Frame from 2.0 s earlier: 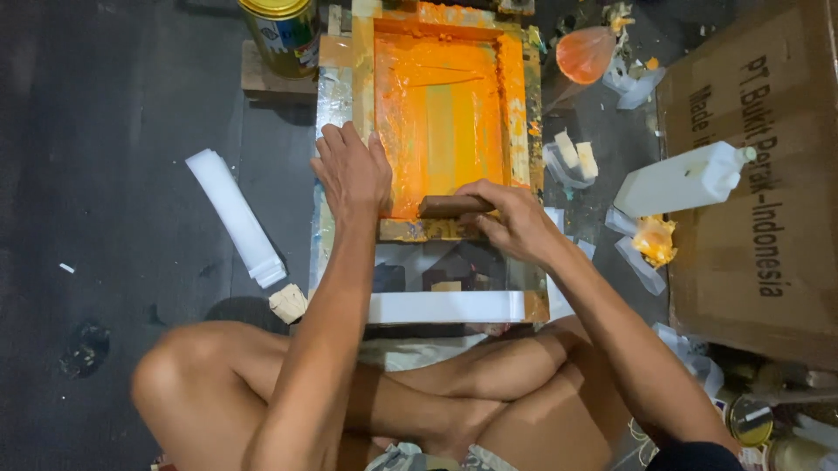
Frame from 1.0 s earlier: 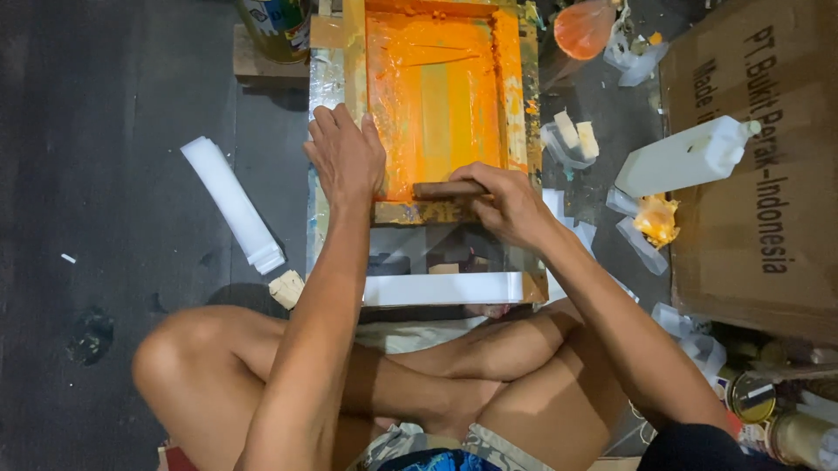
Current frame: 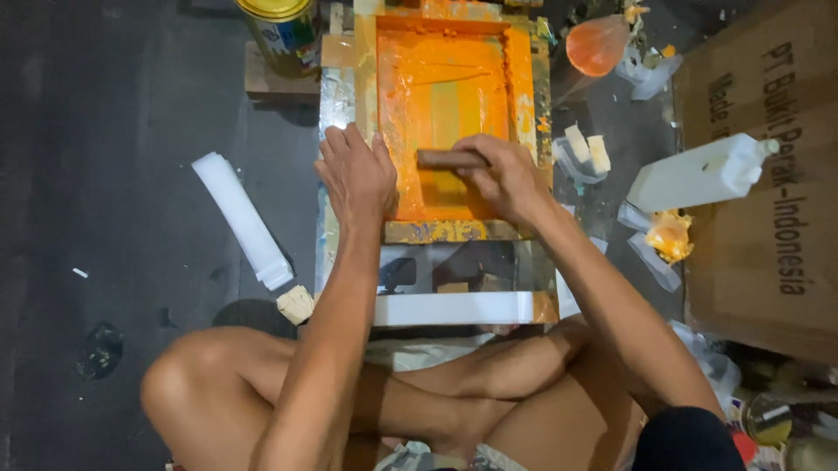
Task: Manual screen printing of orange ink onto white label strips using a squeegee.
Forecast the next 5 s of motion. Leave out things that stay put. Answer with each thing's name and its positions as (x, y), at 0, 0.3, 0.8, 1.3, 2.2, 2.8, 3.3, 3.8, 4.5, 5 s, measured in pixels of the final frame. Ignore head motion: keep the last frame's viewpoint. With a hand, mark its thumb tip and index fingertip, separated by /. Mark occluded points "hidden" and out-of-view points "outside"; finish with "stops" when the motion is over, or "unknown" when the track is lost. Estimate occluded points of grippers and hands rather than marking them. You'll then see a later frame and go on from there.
wooden squeegee: (452, 160) (460, 221) (452, 126) (455, 178) (454, 90) (461, 202) (456, 132) (457, 169) (460, 184) (451, 145)
right hand: (472, 166)/(452, 152) (490, 233)/(464, 216) (481, 135)/(458, 116) (474, 181)/(455, 169) (463, 100)/(446, 80) (486, 208)/(463, 192) (477, 146)/(455, 123) (470, 174)/(449, 164) (478, 195)/(454, 176) (466, 151)/(450, 135)

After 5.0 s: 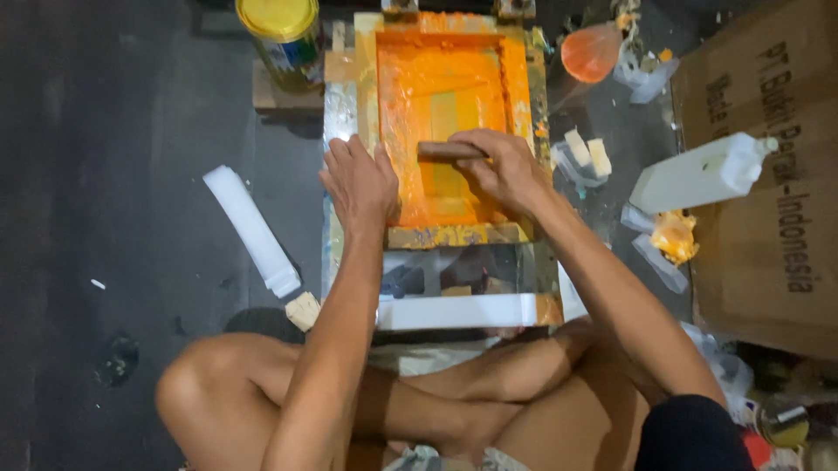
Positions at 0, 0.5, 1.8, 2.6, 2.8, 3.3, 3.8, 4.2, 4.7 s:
wooden squeegee: (452, 152) (463, 217) (462, 219) (455, 182) (461, 215) (500, 176) (524, 179) (533, 177) (533, 177)
wooden printing screen with orange ink: (443, 131) (443, 131) (443, 131) (443, 131) (443, 131) (443, 131) (444, 137) (442, 138) (457, 95)
left hand: (378, 145)/(362, 143) (378, 147)/(363, 144) (380, 148)/(362, 144) (380, 146)/(364, 144) (379, 146)/(364, 143) (384, 143)/(363, 138) (387, 192)/(366, 176) (384, 256)/(361, 215) (373, 192)/(345, 162)
right hand: (467, 158)/(451, 143) (482, 225)/(463, 211) (481, 225)/(461, 213) (469, 188)/(449, 175) (477, 223)/(457, 209) (508, 195)/(511, 166) (523, 196)/(545, 186) (524, 273)/(541, 251) (452, 282)/(454, 253)

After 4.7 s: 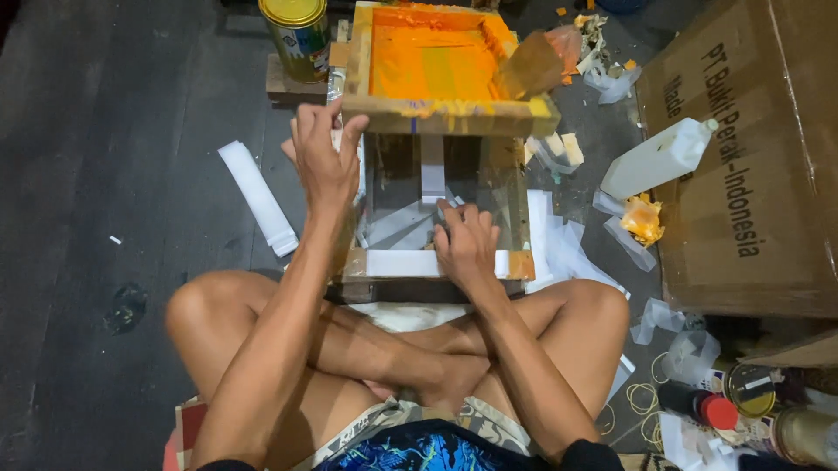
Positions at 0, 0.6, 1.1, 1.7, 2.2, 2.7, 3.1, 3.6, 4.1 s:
wooden printing screen with orange ink: (437, 63) (436, 53) (435, 92) (432, 111) stops
white label strip: (432, 167) (411, 183) (474, 241) (336, 194) (262, 178) (266, 197) (255, 201) stops
left hand: (367, 115)/(346, 101) (366, 105)/(343, 87) (379, 177)/(356, 153) (272, 173)/(261, 165) (234, 205)/(242, 207) (231, 197)/(228, 199) (231, 202)/(228, 200) (243, 190)/(237, 182) (407, 293)/(406, 259)
right hand: (436, 228)/(439, 203) (437, 227)/(435, 200) (510, 249)/(502, 220) (330, 179)/(312, 147) (272, 194)/(278, 165) (290, 219)/(287, 209) (282, 220)/(280, 211) (287, 199)/(265, 180) (460, 279)/(466, 252)

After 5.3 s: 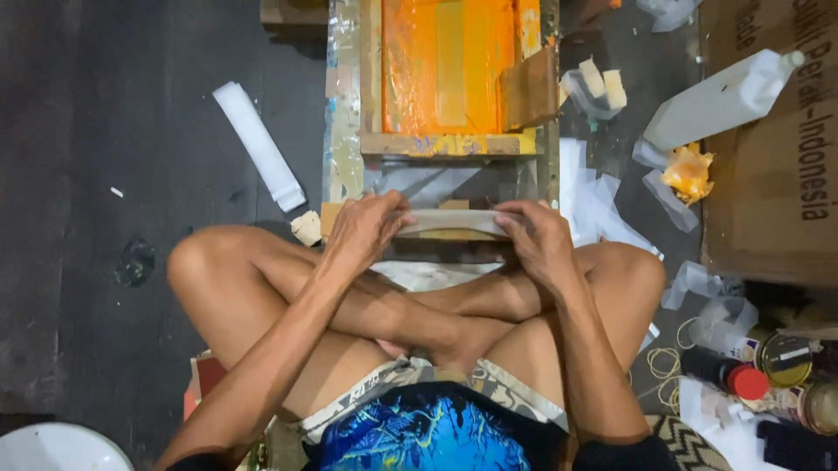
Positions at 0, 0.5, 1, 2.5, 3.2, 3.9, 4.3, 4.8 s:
wooden squeegee: (530, 88) (530, 88) (530, 88) (530, 88) (530, 88) (530, 88) (495, 48) (454, 54)
wooden printing screen with orange ink: (449, 58) (449, 58) (452, 50) outside outside (457, 41) (453, 48) (453, 48)
white label strip: (452, 218) (456, 213) (493, 197) (456, 102) (458, 121) hidden hidden hidden
left hand: (410, 220)/(405, 213) (407, 199)/(403, 201) (383, 158)/(369, 139) (383, 26)/outside (390, 88)/(362, 62) (398, 150)/(374, 127) (396, 68)/(374, 65) (395, 73)/(375, 69)
right hand: (501, 221)/(498, 210) (514, 211)/(513, 207) (570, 216)/(555, 202) (427, 180)/(452, 149) (462, 188)/(470, 160) (535, 144)/(556, 121) (492, 62)/(498, 47) (465, 69)/(449, 46)

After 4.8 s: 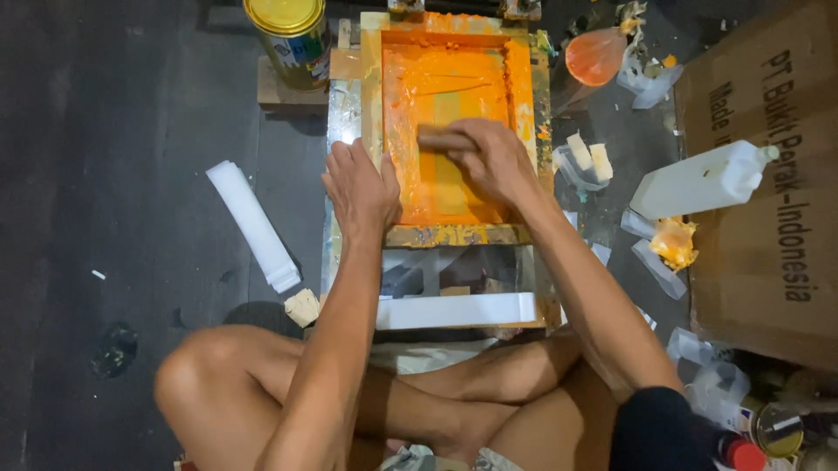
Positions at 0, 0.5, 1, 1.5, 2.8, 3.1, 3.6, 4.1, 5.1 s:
wooden squeegee: (449, 139) (478, 294) (451, 95) (440, 217) (435, 302) (413, 240) (422, 119) (433, 284) (459, 276)
right hand: (461, 155)/(444, 133) (478, 231)/(455, 219) (462, 128)/(456, 106) (482, 207)/(461, 189) (479, 230)/(455, 218) (470, 209)/(459, 196) (460, 137)/(451, 115) (482, 232)/(453, 216) (477, 224)/(457, 206)

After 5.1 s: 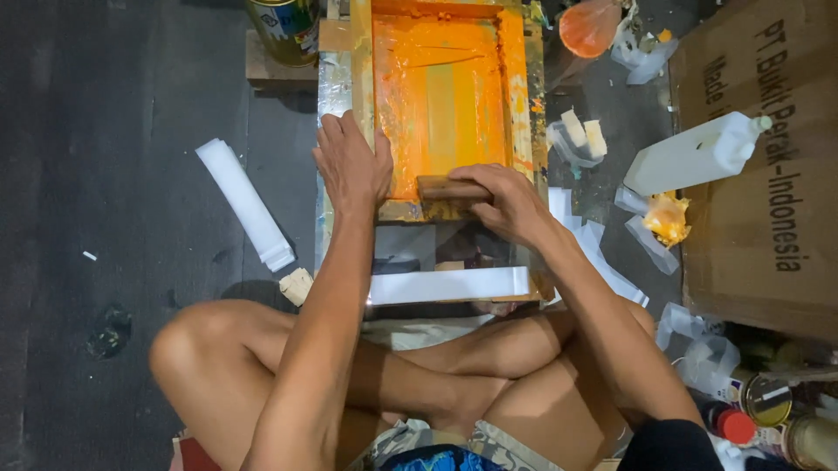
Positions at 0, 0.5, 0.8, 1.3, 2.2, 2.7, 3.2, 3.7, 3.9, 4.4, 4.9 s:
wooden squeegee: (452, 190) (455, 138) (445, 69) (460, 192) (443, 81) (450, 181) (443, 65) (477, 179) (489, 207) (548, 166) (567, 180)
left hand: (378, 129)/(356, 117) (380, 131)/(353, 118) (377, 132)/(354, 123) (383, 133)/(359, 121) (379, 129)/(355, 118) (379, 131)/(354, 118) (379, 131)/(356, 120) (385, 133)/(360, 122) (385, 133)/(361, 122) (382, 129)/(358, 118) (397, 226)/(359, 175)
right hand: (470, 197)/(450, 178) (459, 162)/(450, 141) (445, 103)/(447, 81) (473, 204)/(455, 184) (445, 111)/(442, 90) (459, 200)/(446, 184) (447, 92)/(444, 70) (461, 189)/(456, 174) (473, 205)/(463, 189) (527, 158)/(544, 142) (549, 212)/(566, 191)

